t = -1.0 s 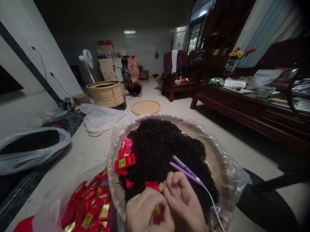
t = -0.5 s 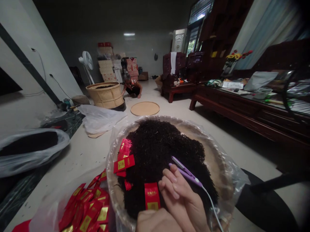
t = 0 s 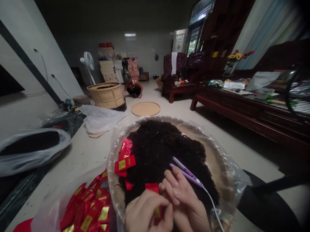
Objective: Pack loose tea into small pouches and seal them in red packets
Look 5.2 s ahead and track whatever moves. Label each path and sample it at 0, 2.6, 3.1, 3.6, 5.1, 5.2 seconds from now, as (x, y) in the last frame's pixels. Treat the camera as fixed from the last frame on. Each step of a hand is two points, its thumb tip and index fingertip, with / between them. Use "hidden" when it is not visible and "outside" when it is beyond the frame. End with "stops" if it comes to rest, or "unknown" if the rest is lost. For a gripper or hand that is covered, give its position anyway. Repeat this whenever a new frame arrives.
right hand: (175, 191)/(174, 174) (192, 188)/(184, 178) (182, 195)/(178, 185) (178, 199)/(174, 188) (162, 209)/(159, 198) (162, 216)/(159, 200)

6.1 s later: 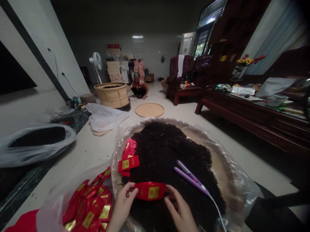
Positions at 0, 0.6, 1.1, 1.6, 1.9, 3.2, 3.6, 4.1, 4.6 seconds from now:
red packet with gold label: (150, 191) (153, 199) (167, 200) (165, 199) (159, 182) (126, 191) hidden hidden hidden
red packet with gold label: (128, 164) (128, 164) (128, 164) (128, 164) (128, 164) (128, 164) (133, 162) (157, 187) (163, 199)
left hand: (139, 187)/(137, 188) (153, 206)/(154, 191) (166, 200)/(166, 196) (158, 176)/(157, 183) (142, 173)/(142, 176) (133, 172)/(135, 167) (128, 169)/(132, 157) (157, 184)/(160, 181) (163, 189)/(160, 181)
right hand: (166, 198)/(165, 187) (166, 191)/(162, 192) (170, 181)/(166, 186) (166, 183)/(163, 193) (162, 194)/(164, 201) (145, 192)/(140, 201) (143, 198)/(139, 188) (164, 181)/(161, 167) (169, 186)/(167, 175)

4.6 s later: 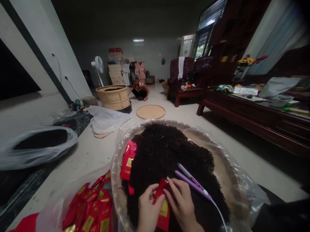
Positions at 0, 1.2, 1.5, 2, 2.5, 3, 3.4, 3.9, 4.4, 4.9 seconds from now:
red packet with gold label: (163, 204) (167, 202) (170, 194) (166, 204) (147, 189) (139, 183) (143, 184) (153, 186) (157, 182) (153, 182)
left hand: (163, 194)/(161, 186) (162, 192)/(168, 194) (170, 210)/(170, 189) (163, 212)/(166, 197) (148, 193)/(144, 182) (143, 185)/(136, 176) (146, 187)/(140, 177) (154, 189)/(151, 176) (156, 185)/(154, 172) (155, 184)/(150, 170)
right hand: (169, 191)/(167, 179) (165, 207)/(163, 213) (166, 198)/(162, 206) (161, 210)/(156, 209) (157, 208)/(159, 174) (144, 205)/(144, 189) (157, 184)/(154, 173) (181, 164)/(174, 164) (183, 157)/(166, 157) (175, 168)/(165, 158)

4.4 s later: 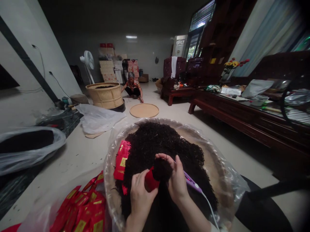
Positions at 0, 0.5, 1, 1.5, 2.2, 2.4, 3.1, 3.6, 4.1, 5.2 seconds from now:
red packet with gold label: (152, 180) (148, 180) (149, 184) (150, 201) (156, 196) (156, 198) (160, 205) (153, 194) (154, 195) (139, 190)
left hand: (150, 183)/(149, 170) (150, 182)/(144, 169) (150, 186)/(145, 171) (154, 192)/(148, 174) (160, 201)/(157, 187) (161, 204)/(160, 195) (157, 196)/(164, 205) (153, 196)/(149, 181) (150, 197)/(152, 182) (141, 188)/(136, 181)
right hand: (176, 154)/(160, 155) (169, 165)/(159, 157) (164, 173)/(159, 172) (159, 177)/(157, 176) (156, 180)/(155, 183) (156, 178)/(155, 179) (156, 174)/(165, 187) (159, 184)/(156, 181) (157, 190)/(160, 196) (161, 191)/(154, 193)

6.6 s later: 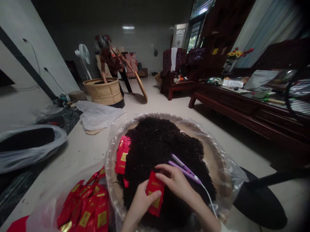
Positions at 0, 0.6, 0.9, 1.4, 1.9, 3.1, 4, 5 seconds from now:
red packet with gold label: (155, 193) (157, 195) (156, 193) (160, 198) (158, 197) (158, 202) (159, 195) (159, 192)
purple handheld heat sealer: (185, 169) (175, 163) (178, 166) (166, 178) (162, 178) (162, 179) (167, 178) (183, 169)
left hand: (161, 191)/(159, 183) (166, 190)/(162, 185) (165, 189)/(161, 184) (169, 194)/(164, 186) (158, 180)/(157, 171) (157, 176)/(158, 175) (166, 192)/(163, 182) (164, 184)/(161, 180)
right hand: (156, 174)/(153, 169) (169, 165)/(170, 157) (177, 172)/(177, 164) (165, 185)/(162, 176) (161, 183)/(159, 182) (161, 184)/(157, 181) (164, 187)/(162, 176) (162, 174)/(162, 175)

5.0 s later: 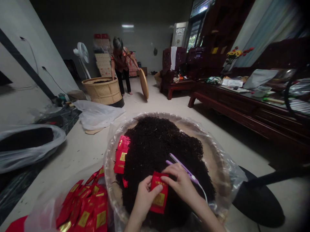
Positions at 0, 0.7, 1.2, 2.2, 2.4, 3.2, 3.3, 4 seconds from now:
red packet with gold label: (158, 193) (137, 179) hidden hidden hidden hidden hidden hidden
red packet with gold label: (120, 161) (120, 161) (120, 161) (121, 157) (121, 157) (120, 155) (127, 159) (138, 167)
left hand: (164, 185)/(161, 180) (128, 174)/(132, 168) (122, 163)/(120, 158) (121, 166)/(121, 162) unknown
right hand: (162, 174)/(162, 175) (155, 178)/(150, 175) (181, 181)/(184, 186) (167, 178)/(171, 170) (167, 177)/(168, 171) (160, 175)/(158, 173) (154, 175)/(153, 169) (153, 169)/(155, 173)

